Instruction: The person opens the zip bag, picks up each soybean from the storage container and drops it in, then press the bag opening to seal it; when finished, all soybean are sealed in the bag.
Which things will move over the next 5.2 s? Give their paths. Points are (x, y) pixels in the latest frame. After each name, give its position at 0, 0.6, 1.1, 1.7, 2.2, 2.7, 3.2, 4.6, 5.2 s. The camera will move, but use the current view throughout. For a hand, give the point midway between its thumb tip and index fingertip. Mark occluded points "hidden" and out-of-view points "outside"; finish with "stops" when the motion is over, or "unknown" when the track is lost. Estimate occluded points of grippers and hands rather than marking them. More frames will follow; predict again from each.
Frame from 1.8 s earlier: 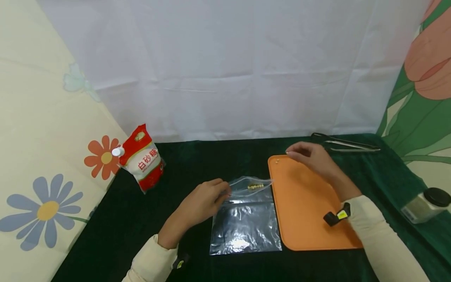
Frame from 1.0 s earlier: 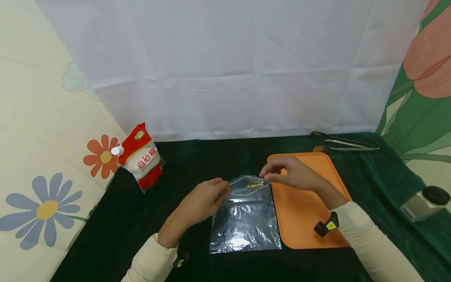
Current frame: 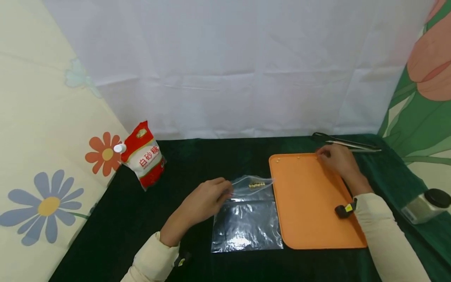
soybean: (316, 158) (317, 160) (308, 156) (277, 168) (268, 176) hidden hidden hidden hidden
soybean: (298, 158) (298, 158) (298, 158) hidden hidden hidden (299, 157) (265, 171) hidden
right hand: (301, 155) (300, 158) (292, 155) (265, 166) (256, 174) (276, 154) (283, 155) (253, 170) (256, 158)

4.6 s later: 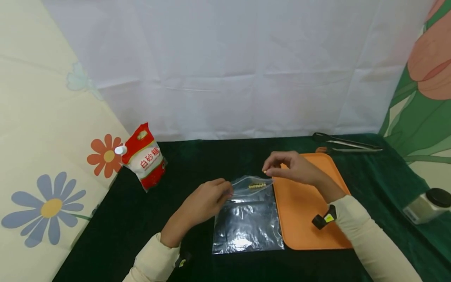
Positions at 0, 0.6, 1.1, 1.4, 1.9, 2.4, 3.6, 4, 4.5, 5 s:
soybean: (277, 162) (277, 162) (277, 162) (278, 161) (269, 157) (265, 167) hidden hidden hidden hidden
soybean: (280, 160) (280, 160) (280, 160) (280, 160) (280, 160) (280, 160) (280, 160) (280, 159) (275, 152) (268, 164)
right hand: (253, 171) (257, 159) (262, 159) (262, 161) (255, 157) (252, 167) (264, 157) (264, 157) (260, 152) (255, 163)

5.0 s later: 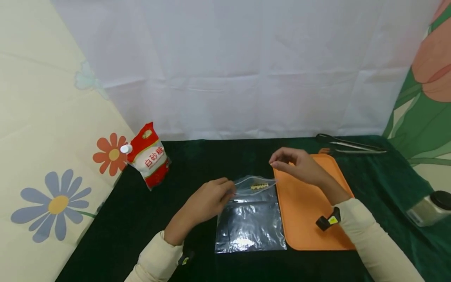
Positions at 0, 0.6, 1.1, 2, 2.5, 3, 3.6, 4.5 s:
soybean: (271, 164) (263, 176) hidden hidden hidden hidden hidden hidden
left hand: (219, 195) (220, 195) (220, 195) (220, 189) (217, 179) (213, 181) stops
right hand: (258, 163) (250, 173) (254, 175) (256, 179) (257, 175) stops

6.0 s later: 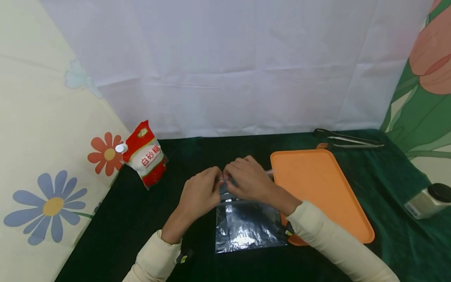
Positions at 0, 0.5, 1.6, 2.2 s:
right hand: (213, 178) (217, 180) (242, 174) (254, 171)

